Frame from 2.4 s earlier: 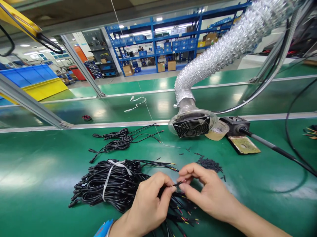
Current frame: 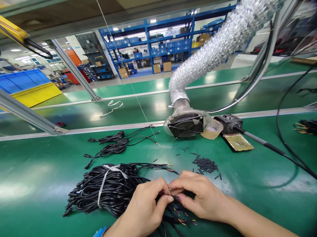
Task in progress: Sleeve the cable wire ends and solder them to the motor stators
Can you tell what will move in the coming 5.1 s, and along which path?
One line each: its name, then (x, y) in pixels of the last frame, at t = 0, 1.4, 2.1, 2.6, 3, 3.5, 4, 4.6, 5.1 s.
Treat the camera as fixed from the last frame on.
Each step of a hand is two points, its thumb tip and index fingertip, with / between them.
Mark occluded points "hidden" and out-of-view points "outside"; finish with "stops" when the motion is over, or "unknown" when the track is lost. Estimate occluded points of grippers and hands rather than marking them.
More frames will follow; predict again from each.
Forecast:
black cable with colored wire ends: (171, 194) (172, 186) (172, 185) (172, 186) (173, 185) (173, 188) (169, 186) (170, 186) (174, 190)
left hand: (168, 196)/(168, 200) (168, 190)/(173, 189) (167, 189)/(173, 189) (167, 189)/(173, 190) (167, 190)/(173, 190) (168, 190)/(171, 191) (166, 189)/(170, 190) (167, 189)/(170, 190) (168, 190)/(173, 193)
right hand: (183, 194)/(169, 192) (181, 182)/(179, 184) (182, 180)/(182, 184) (183, 182)/(183, 184) (183, 182)/(183, 185) (189, 178)/(185, 175) (197, 168)/(197, 175) (185, 184)/(180, 186) (186, 188)/(181, 181)

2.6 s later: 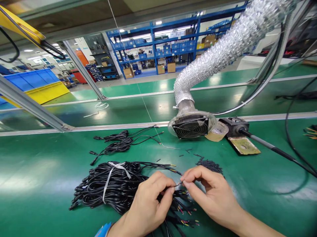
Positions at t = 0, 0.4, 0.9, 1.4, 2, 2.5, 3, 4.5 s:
black cable with colored wire ends: (176, 186) (176, 185) (176, 188) (173, 186) (174, 186) (177, 190) (177, 193) (175, 187)
right hand: (187, 183)/(187, 185) (187, 183)/(187, 185) (192, 179)/(189, 176) (200, 170)/(200, 176) (189, 185)/(184, 186) (190, 189)/(184, 181) (184, 195)/(176, 181) (192, 187)/(185, 186)

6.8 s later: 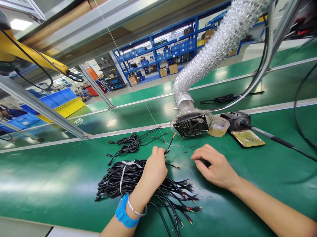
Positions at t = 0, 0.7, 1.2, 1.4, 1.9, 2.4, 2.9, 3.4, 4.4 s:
black cable with colored wire ends: (168, 147) (171, 166) (176, 170) (177, 169) (177, 169) (177, 170) (179, 173) (180, 170) (180, 170)
small black heat-shrink sleeve: hidden hidden (185, 165) (184, 165) (183, 166) (180, 170) hidden hidden hidden
left hand: (159, 158)/(163, 154) (177, 167)/(179, 174) (180, 171)/(182, 178) (180, 171)/(183, 178) (180, 171)/(182, 178) (180, 172)/(179, 171) (180, 176)/(180, 175) (178, 172)/(181, 170) (179, 172)/(182, 175)
right hand: (199, 160)/(194, 162) (189, 154)/(187, 156) (189, 165)/(185, 164) (190, 165)/(186, 163) (189, 166)/(186, 163) (185, 172)/(180, 167) (202, 157)/(204, 160) (200, 151)/(200, 156) (188, 162)/(187, 165)

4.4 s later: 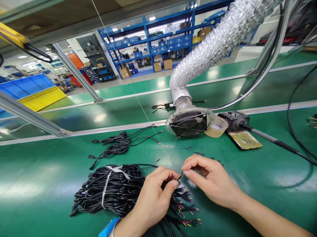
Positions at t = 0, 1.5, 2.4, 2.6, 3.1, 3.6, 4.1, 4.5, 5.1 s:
black cable with colored wire ends: (177, 179) (176, 179) (177, 186) (178, 185) (177, 177) stops
left hand: (176, 180)/(179, 184) (173, 179)/(178, 183) (177, 187)/(177, 191) (177, 185)/(179, 189) (177, 180)/(180, 179) (176, 181)/(179, 182) (178, 184)/(181, 185) (178, 183)/(181, 185) (177, 182)/(180, 182)
right hand: (187, 170)/(186, 173) (188, 172)/(183, 173) (196, 177)/(187, 171) (213, 166)/(215, 170) (207, 168)/(205, 170) (202, 163)/(196, 165) (185, 173)/(183, 174) (186, 173)/(184, 174) (185, 178)/(183, 177)

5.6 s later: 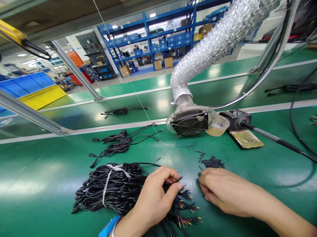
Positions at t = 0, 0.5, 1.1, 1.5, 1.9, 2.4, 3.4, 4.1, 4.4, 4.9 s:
black cable with colored wire ends: (178, 180) (178, 180) (178, 181) (180, 184) (180, 180) (176, 178) (178, 179) (178, 179) (179, 180) (177, 191)
black cable with colored wire ends: (160, 166) (160, 166) (160, 166) (160, 166) (160, 166) (160, 166) (160, 166) (160, 166) (160, 166) (171, 171)
left hand: (179, 184)/(178, 183) (175, 184)/(179, 185) (176, 184)/(179, 187) (178, 185)/(180, 185) (177, 184)/(180, 182) (172, 181)/(178, 181) (174, 181)/(178, 184) (173, 181)/(179, 184) (174, 181)/(180, 184) (164, 175)/(170, 172)
right hand: (212, 191)/(211, 195) (192, 171)/(184, 176) (192, 176)/(184, 172) (187, 183)/(179, 178) (203, 152)/(201, 152) (197, 151)/(199, 156) (192, 175)/(186, 171) (194, 177)/(188, 176) (192, 178)/(186, 176) (190, 193)/(181, 199)

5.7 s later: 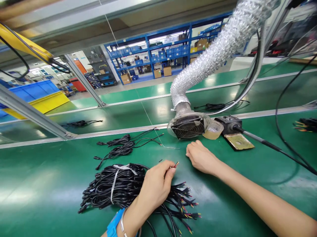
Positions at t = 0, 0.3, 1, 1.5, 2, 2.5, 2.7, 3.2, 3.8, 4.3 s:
small black heat-shrink sleeve: hidden (177, 164) (181, 166) (182, 168) (179, 171) hidden hidden hidden hidden hidden
small black heat-shrink sleeve: hidden hidden hidden hidden hidden hidden (187, 161) (180, 167) (178, 169) hidden
right hand: (188, 151)/(188, 156) (184, 161)/(180, 165) (185, 166)/(181, 162) (187, 168)/(182, 163) (182, 171)/(177, 165) (199, 166)/(202, 172) (192, 163)/(190, 166) (186, 167)/(183, 168) (186, 166)/(180, 161) (196, 150)/(199, 156)

